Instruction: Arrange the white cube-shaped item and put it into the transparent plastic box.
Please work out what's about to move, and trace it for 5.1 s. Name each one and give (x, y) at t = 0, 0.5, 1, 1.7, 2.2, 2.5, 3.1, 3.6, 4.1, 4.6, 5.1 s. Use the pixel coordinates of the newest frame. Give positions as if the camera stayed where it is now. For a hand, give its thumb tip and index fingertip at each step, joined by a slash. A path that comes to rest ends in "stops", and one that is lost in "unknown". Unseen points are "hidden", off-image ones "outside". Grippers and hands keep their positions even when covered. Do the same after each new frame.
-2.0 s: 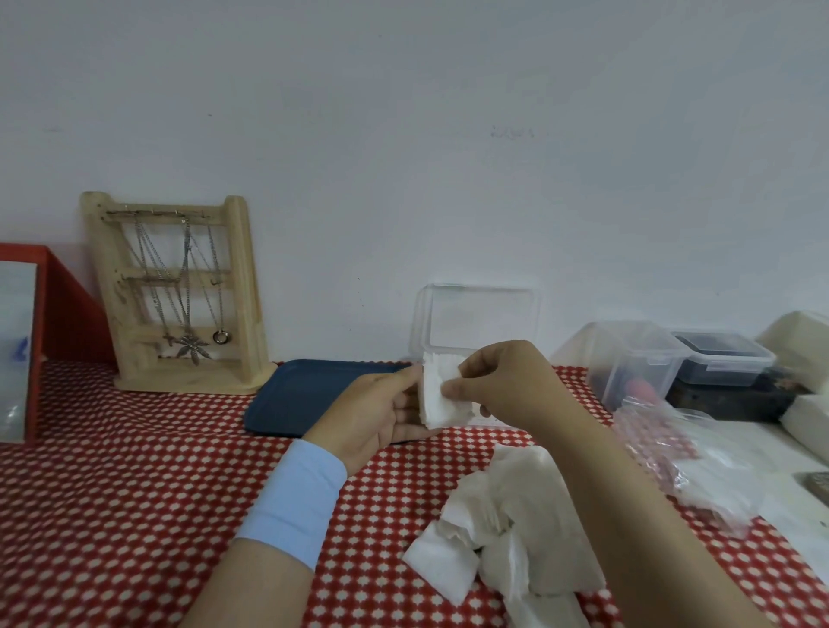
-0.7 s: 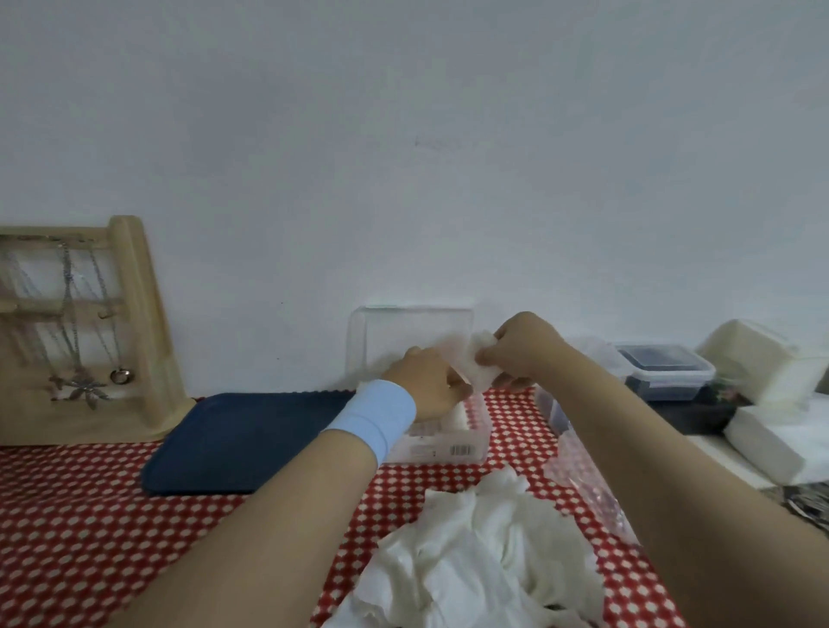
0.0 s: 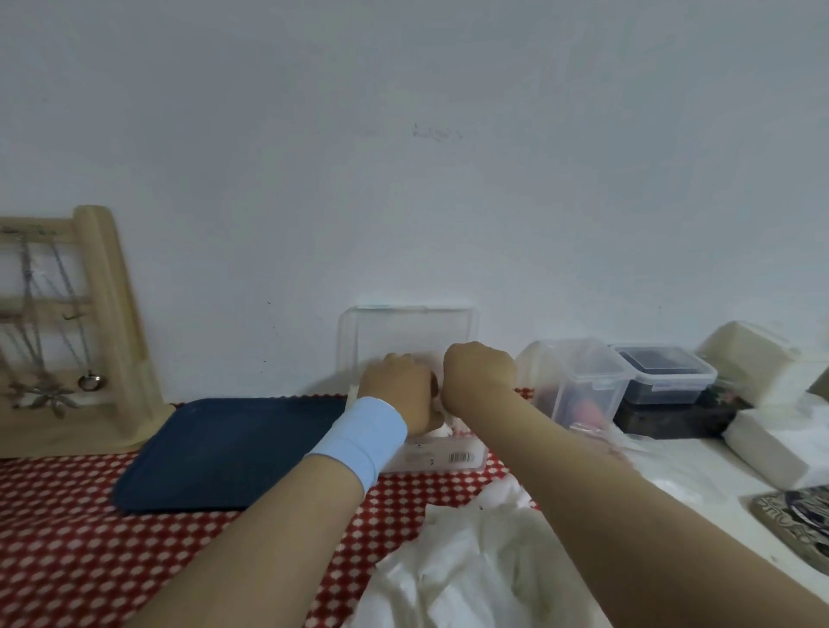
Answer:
pile of loose white cotton pads: (479, 570) (479, 570) (479, 570) (459, 561) (389, 539) (389, 558) stops
white cotton pad stack: hidden hidden hidden hidden outside outside (401, 488) (367, 435) (356, 438) (358, 420) (368, 438)
left hand: (437, 404)/(427, 406) (441, 414)/(430, 376) (439, 430)/(422, 372) outside/(470, 495) outside/(370, 470) (424, 597)/(427, 545) (371, 431)/(392, 470) (355, 448)/(368, 437) (354, 472)/(365, 433) (353, 465)/(359, 434) (361, 425)/(377, 429)
right hand: (464, 383)/(463, 385) (473, 391)/(473, 408) (432, 412)/(433, 381) outside/(456, 528) (401, 600)/(387, 458) outside (406, 493)/(424, 492) (373, 423)/(380, 425) (368, 422)/(375, 422) (379, 397)/(381, 403) (363, 426)/(374, 400)

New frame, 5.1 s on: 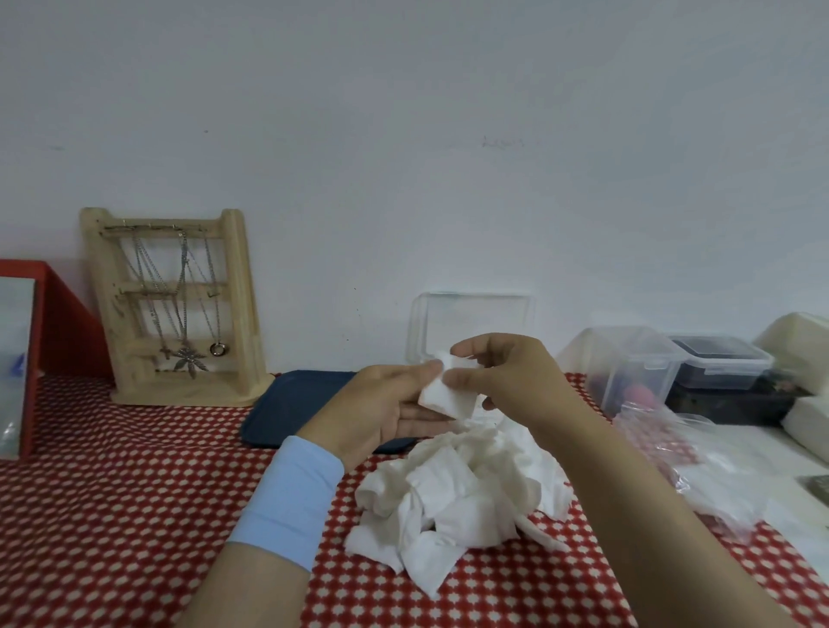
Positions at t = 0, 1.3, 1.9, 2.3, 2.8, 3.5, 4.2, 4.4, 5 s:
white cotton pad stack: (448, 386) (433, 372) (445, 368) (406, 367) (402, 375) (415, 370) (408, 382) (411, 380) (423, 374)
white cotton pad: hidden hidden hidden hidden (395, 470) (438, 402) (443, 405) (434, 411) (452, 391)
left hand: (446, 371)/(454, 382) (423, 362)/(436, 369) (436, 363)/(454, 367) (401, 374)/(410, 367) (393, 368)/(404, 377) (421, 377)/(425, 370) (421, 385)/(422, 391) (432, 381)/(432, 392) (413, 363)/(426, 374)
right hand: (445, 376)/(452, 357) (454, 364)/(462, 371) (442, 366)/(464, 336) (434, 423)/(435, 414) (401, 441)/(401, 445) (434, 395)/(448, 380) (448, 391)/(444, 387) (435, 395)/(436, 387) (453, 388)/(460, 375)

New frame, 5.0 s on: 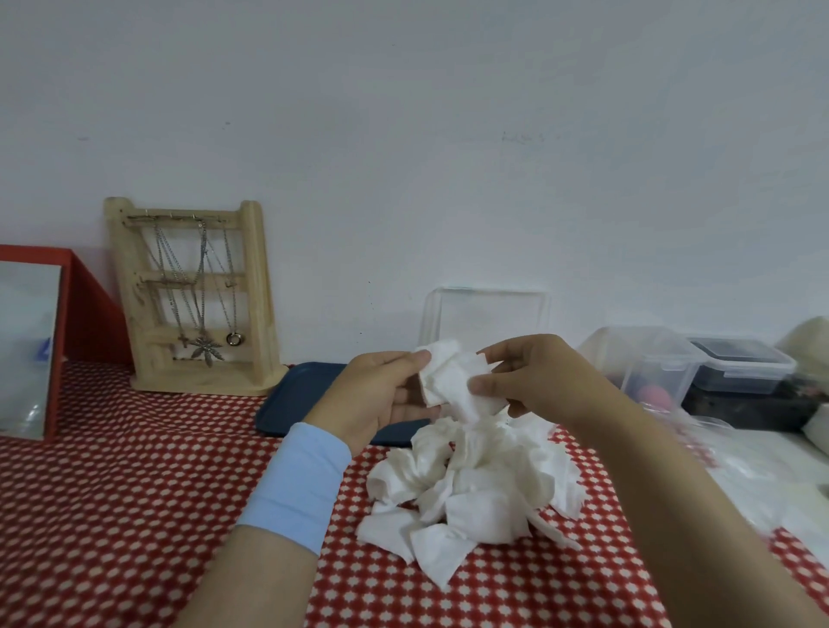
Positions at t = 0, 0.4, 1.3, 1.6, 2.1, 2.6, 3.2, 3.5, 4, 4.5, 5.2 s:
white cotton pad stack: (438, 368) (447, 377) (456, 375) (456, 381) (457, 374) (457, 382) (419, 367) (434, 371) (453, 374) (424, 368) (441, 387)
white cotton pad: (466, 386) (459, 378) (468, 373) (475, 342) (469, 372) hidden hidden hidden hidden hidden hidden
white cotton pad: hidden hidden hidden hidden hidden hidden (459, 398) (463, 382) (461, 374) hidden hidden
white cotton pad: hidden hidden hidden hidden hidden hidden hidden hidden hidden (475, 445) (479, 378)
left hand: (428, 357)/(440, 368) (434, 361)/(449, 370) (453, 410)/(464, 384) (453, 413)/(463, 385) (445, 400)/(464, 379) (455, 388)/(461, 379) (417, 366)/(421, 365) (431, 362)/(440, 371) (437, 343)/(453, 365) (421, 370)/(422, 366) (437, 370)/(447, 380)
right hand: (468, 383)/(475, 369) (460, 373)/(466, 379) (464, 362)/(460, 351) (484, 332)/(485, 327) (462, 362)/(472, 348) (459, 364)/(459, 363) (484, 390)/(472, 392) (485, 371)/(472, 377) (475, 363)/(470, 360) (476, 455)/(461, 435) (469, 365)/(468, 338)

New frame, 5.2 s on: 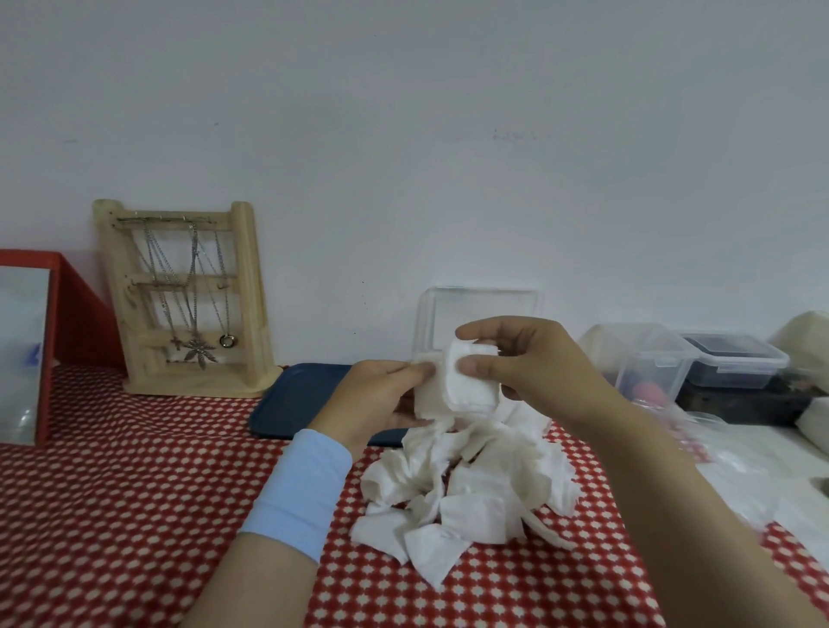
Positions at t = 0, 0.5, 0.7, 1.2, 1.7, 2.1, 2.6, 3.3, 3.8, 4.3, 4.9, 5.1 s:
white cotton pad stack: (434, 386) (456, 389) (459, 388) (544, 301) (538, 320) (535, 345) hidden hidden hidden hidden hidden hidden
left hand: (429, 369)/(440, 379) (454, 404)/(460, 386) (456, 406)/(446, 369) (487, 317)/(497, 319) (527, 360)/(519, 377) (520, 375)/(502, 360) (499, 382)/(485, 372) (491, 382)/(482, 348) (502, 401)/(481, 355) (448, 368)/(458, 367) (457, 369)/(464, 369) (453, 358)/(461, 369)
right hand: (462, 364)/(460, 337) (447, 376)/(455, 330) (455, 386)/(451, 366) (545, 295)/(547, 303) (548, 309)/(544, 333) (535, 344)/(552, 358) (512, 362)/(543, 349) (520, 348)/(539, 362) (504, 395)/(491, 373) (483, 418)/(474, 400) (470, 349)/(466, 358) (456, 360)/(463, 364)

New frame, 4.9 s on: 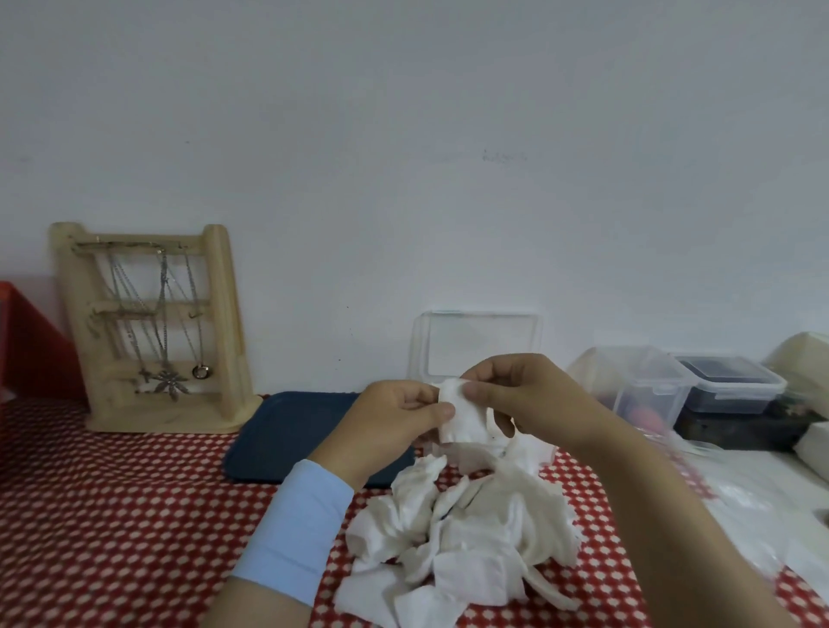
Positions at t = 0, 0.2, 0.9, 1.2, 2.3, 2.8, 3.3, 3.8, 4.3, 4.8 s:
white cotton pad stack: (464, 412) (456, 416) (410, 395) (412, 402) (446, 402) (447, 409) (426, 401) (445, 410) (441, 407) (378, 389)
left hand: (450, 407)/(457, 407) (445, 396)/(454, 407) (399, 380)/(406, 385) (400, 383)/(409, 393) (427, 388)/(442, 397) (441, 428)/(443, 403) (417, 394)/(421, 395) (430, 390)/(445, 401) (442, 394)/(451, 401) (378, 383)/(378, 375)
right hand: (463, 387)/(459, 397) (448, 399)/(456, 403) (458, 442)/(450, 438) (451, 472)/(434, 466) (451, 397)/(454, 392) (448, 405)/(450, 378) (495, 486)/(468, 472) (449, 390)/(450, 387) (444, 378)/(444, 365) (442, 451)/(404, 437)

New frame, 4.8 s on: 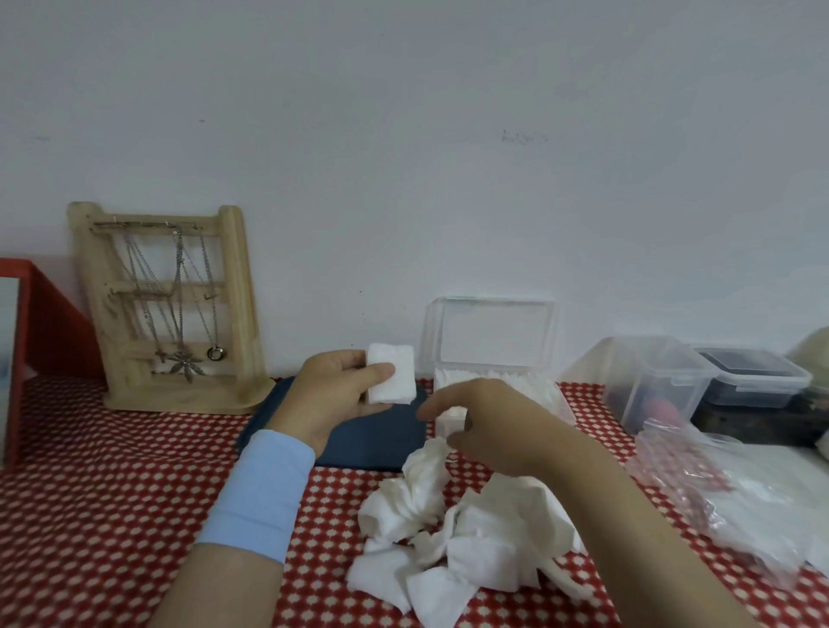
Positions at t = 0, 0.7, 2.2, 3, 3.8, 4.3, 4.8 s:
white cotton pad stack: (391, 373) (406, 380) (447, 392) (435, 387) (442, 394) (454, 391) (452, 399)
white cotton pad: hidden hidden (456, 391) (454, 377) (486, 349) (462, 391) hidden
left hand: (391, 367)/(392, 359) (404, 368)/(406, 364) (432, 361)/(448, 371) (424, 362)/(432, 375) (432, 361)/(439, 378) (435, 365)/(453, 374) (450, 416)/(455, 384)
right hand: (455, 436)/(417, 421) (466, 502)/(418, 480) (446, 394)/(464, 398) (453, 370)/(461, 361) (488, 338)/(496, 306) (455, 375)/(459, 341) (459, 369)/(462, 345)

